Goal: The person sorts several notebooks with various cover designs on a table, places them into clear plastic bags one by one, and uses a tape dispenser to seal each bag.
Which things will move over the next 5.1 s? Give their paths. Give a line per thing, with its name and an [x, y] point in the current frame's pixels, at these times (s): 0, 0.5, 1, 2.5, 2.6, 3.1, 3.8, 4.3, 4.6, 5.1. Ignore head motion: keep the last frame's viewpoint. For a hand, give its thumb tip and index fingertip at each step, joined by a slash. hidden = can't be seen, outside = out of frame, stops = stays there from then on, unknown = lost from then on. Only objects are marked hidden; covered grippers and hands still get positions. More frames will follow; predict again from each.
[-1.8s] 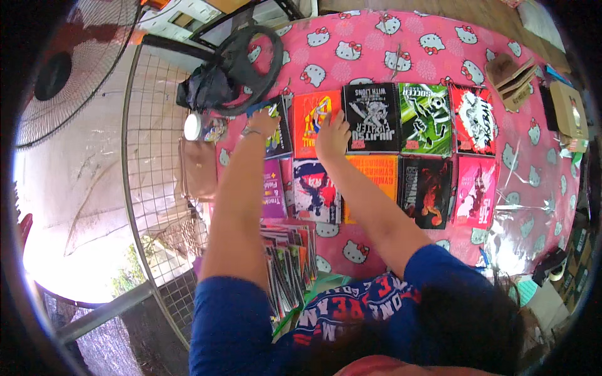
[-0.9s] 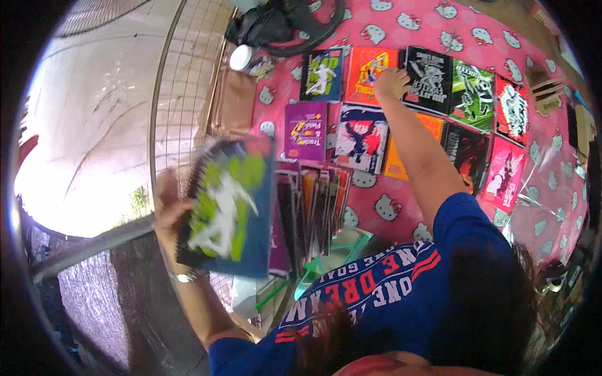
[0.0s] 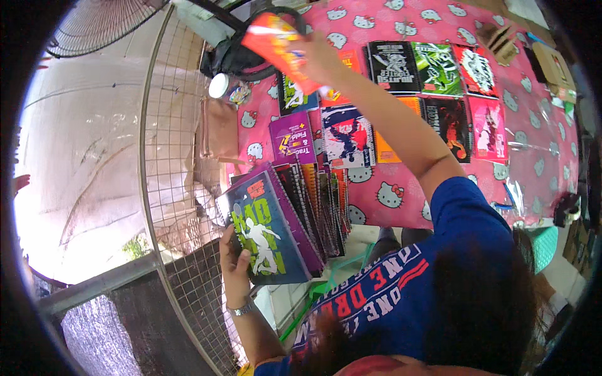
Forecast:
orange volleyball notebook: [280, 49] [261, 230] [261, 230] [261, 230] [261, 230] hidden hidden hidden hidden hidden
black jiujitsu notebook: [393, 67] [393, 67] [393, 67] outside [231, 26] hidden hidden hidden hidden hidden
green soccer notebook: [438, 69] [438, 69] [434, 71] [330, 65] [292, 100] [252, 231] [267, 257] [277, 275] hidden hidden
red baseball notebook: [476, 71] [476, 71] [476, 71] [476, 71] [476, 71] [486, 71] [463, 82] [253, 222] [261, 248] hidden
pink tennis notebook: [488, 129] [488, 129] [488, 129] [488, 129] [488, 129] [488, 129] [488, 129] [493, 123] [268, 136] [252, 228]
left hand: [247, 250]/[234, 226] [205, 247]/[211, 217] [273, 109]/[275, 78] [286, 27]/[279, 7] [196, 97]/[204, 71] [224, 220]/[210, 205] [442, 85]/[443, 64] [242, 240]/[222, 220] [233, 240]/[221, 217] [235, 231]/[216, 207]
right hand: [299, 65]/[282, 48] [276, 263]/[253, 216] [439, 81]/[461, 73] [395, 52]/[396, 36] [333, 85]/[349, 46] [457, 56]/[460, 54] [506, 88]/[507, 84] [504, 108]/[506, 98] [354, 149]/[339, 91] [450, 159]/[446, 142]

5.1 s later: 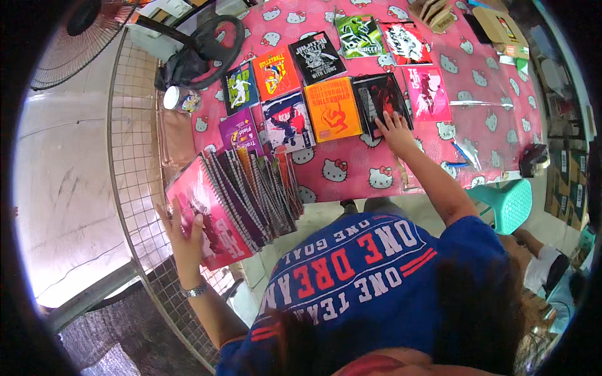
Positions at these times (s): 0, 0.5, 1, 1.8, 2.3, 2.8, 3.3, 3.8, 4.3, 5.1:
pink tennis notebook: [207, 214] [173, 187] hidden hidden hidden hidden hidden hidden hidden hidden
black basketball notebook: [381, 103] [269, 194] [210, 217] [173, 186] [184, 227] [184, 227] [184, 227] [184, 227] hidden hidden
orange gymnastics notebook: [333, 110] [333, 110] [336, 112] [222, 211] stops
white and navy karate notebook: [288, 123] [288, 123] [288, 123] [293, 123] [163, 136] [229, 121] [202, 125] [117, 255] [196, 228] hidden
purple track and field notebook: [241, 133] [241, 133] [241, 133] [241, 133] [241, 133] [241, 133] [241, 133] [244, 126] [166, 112] [190, 190]
left hand: [192, 218]/[174, 198] [187, 183]/[207, 135] [203, 223]/[182, 203] [201, 222]/[170, 198] [145, 134]/[143, 110] [218, 166]/[208, 160] [209, 152]/[196, 145] [150, 269]/[137, 267] [200, 268]/[185, 255] [187, 50]/[192, 46]
right hand: [389, 128]/[381, 113] [269, 121]/[238, 107] [349, 90]/[345, 70] [301, 107]/[307, 90] [173, 98]/[170, 86] [252, 127]/[256, 122] [209, 133]/[211, 135] [255, 126]/[263, 108] [177, 111]/[165, 90] [272, 75]/[279, 69]

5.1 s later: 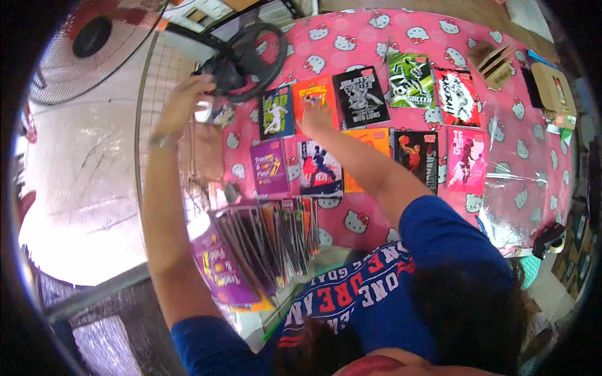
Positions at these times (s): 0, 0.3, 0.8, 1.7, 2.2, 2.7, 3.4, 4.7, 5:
blue badminton notebook: [277, 113] [277, 113] [262, 117] [351, 53] [351, 53] [351, 53] hidden hidden hidden
orange volleyball notebook: [314, 100] [305, 107] [270, 107] [359, 68] [359, 68] [359, 68] hidden hidden hidden
black jiujitsu notebook: [361, 97] [352, 98] [351, 96] [361, 112] [336, 101] [336, 94] hidden hidden hidden
green soccer notebook: [410, 81] [410, 81] [410, 81] [407, 74] [397, 83] [368, 44] [340, 73] hidden hidden
red baseball notebook: [457, 97] [457, 97] [457, 97] [457, 97] [457, 97] [457, 97] [390, 82] hidden hidden
black basketball notebook: [416, 158] [416, 158] [416, 158] [416, 158] [416, 158] [416, 158] [416, 158] [416, 165] [380, 51]
orange gymnastics notebook: [367, 155] [367, 155] [367, 155] [367, 155] [367, 155] [367, 155] [367, 155] [344, 85] [344, 78]
left hand: [205, 85]/[213, 78] [304, 108]/[283, 115] [257, 92]/[259, 92] [343, 92]/[326, 82] [365, 96]/[347, 77] [338, 84]/[330, 73] [368, 78]/[358, 73] [323, 76]/[321, 69] [299, 154]/[282, 145]
right hand: [302, 111]/[310, 104] [339, 113]/[350, 95] [332, 128]/[344, 96] [386, 77]/[403, 67] [374, 95]/[378, 80] [373, 71]/[366, 56] [402, 106]/[407, 97] [393, 177]/[411, 149] [401, 102]/[397, 73]

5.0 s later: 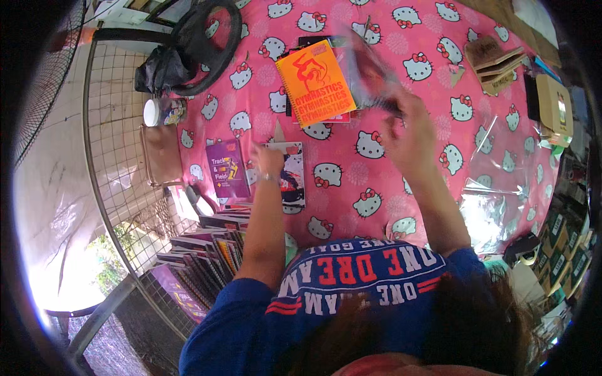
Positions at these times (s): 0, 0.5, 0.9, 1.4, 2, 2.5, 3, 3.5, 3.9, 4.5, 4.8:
black basketball notebook: [370, 70] [323, 73] [354, 49] [354, 49] hidden hidden hidden hidden hidden hidden hidden
white and navy karate notebook: [287, 174] [253, 118] [306, 86] [306, 86] hidden hidden hidden hidden hidden hidden hidden
purple track and field notebook: [228, 169] [226, 177] [225, 180] [277, 59] [351, 115] [480, 274] hidden hidden hidden hidden hidden
stack of spiral notebooks: hidden hidden hidden hidden [349, 120] [467, 262] [517, 241] [501, 236] [492, 232] [514, 213] [501, 190]
left hand: [264, 147]/[245, 137] [228, 88]/[223, 78] [209, 159]/[207, 154] [290, 78]/[297, 77] [327, 114]/[328, 112] [447, 198]/[442, 190] [509, 246]/[514, 210] [491, 229]/[492, 203] [479, 227]/[485, 203] [488, 199]/[491, 177] [498, 172]/[491, 163]
right hand: [387, 118]/[388, 83] [350, 82]/[348, 61] [322, 96]/[328, 64] [352, 59]/[356, 54] [364, 122]/[379, 104] [473, 272]/[481, 286] [495, 239]/[514, 224] [489, 238]/[507, 218] [483, 233]/[499, 219] [518, 222]/[524, 215] [509, 192]/[496, 198]

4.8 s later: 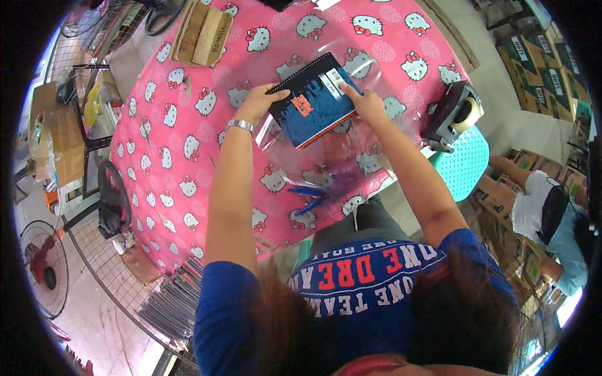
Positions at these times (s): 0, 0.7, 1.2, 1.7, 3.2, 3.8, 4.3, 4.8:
clear plastic bag: [315, 103] [315, 103] [315, 103] [312, 106] [303, 93] [316, 99] stops
left hand: [291, 93]/[290, 91] [317, 199]/[309, 193] [309, 162]/[302, 149] [255, 153]/[255, 149] [308, 110]/[297, 90] [288, 89]/[279, 86] [284, 136]/[274, 111] [302, 102]/[291, 93]
right hand: [342, 86]/[356, 102] [342, 185]/[339, 178] [333, 166]/[318, 154] [376, 67]/[369, 66] [309, 87]/[302, 82] [324, 104]/[316, 100] [320, 100]/[315, 94] [365, 81]/[368, 67]

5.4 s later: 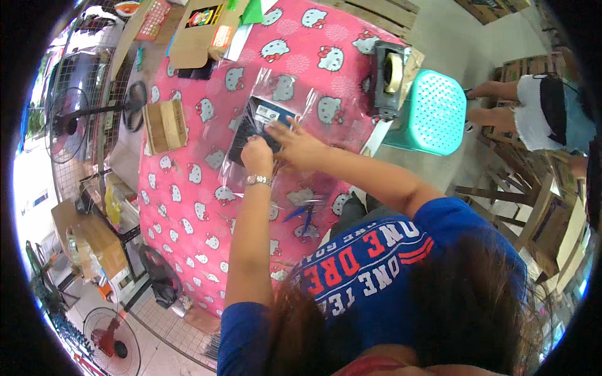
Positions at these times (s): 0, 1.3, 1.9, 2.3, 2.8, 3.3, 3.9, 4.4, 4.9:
stack of spiral notebooks: [264, 134] [262, 136] [265, 135] [260, 127] [273, 128] [266, 137] [282, 125] [273, 131] [270, 139]
clear plastic bag: [266, 132] [260, 137] [264, 135] [261, 131] [274, 133] [266, 137] [282, 117] [273, 125] [265, 132]
left hand: [263, 140]/[261, 141] [290, 154]/[259, 139] [289, 164]/[261, 150] [212, 122]/[225, 129] [228, 174]/[239, 141] [231, 189]/[226, 148] [291, 146]/[278, 126] [312, 155]/[288, 127] [297, 161]/[284, 136]
right hand: [288, 166]/[272, 150] [270, 122]/[271, 124] [279, 119]/[271, 103] [292, 154]/[274, 131] [297, 146]/[304, 94] [301, 160]/[282, 139] [385, 75]/[384, 77] [343, 86]/[342, 87] [281, 123]/[284, 107]

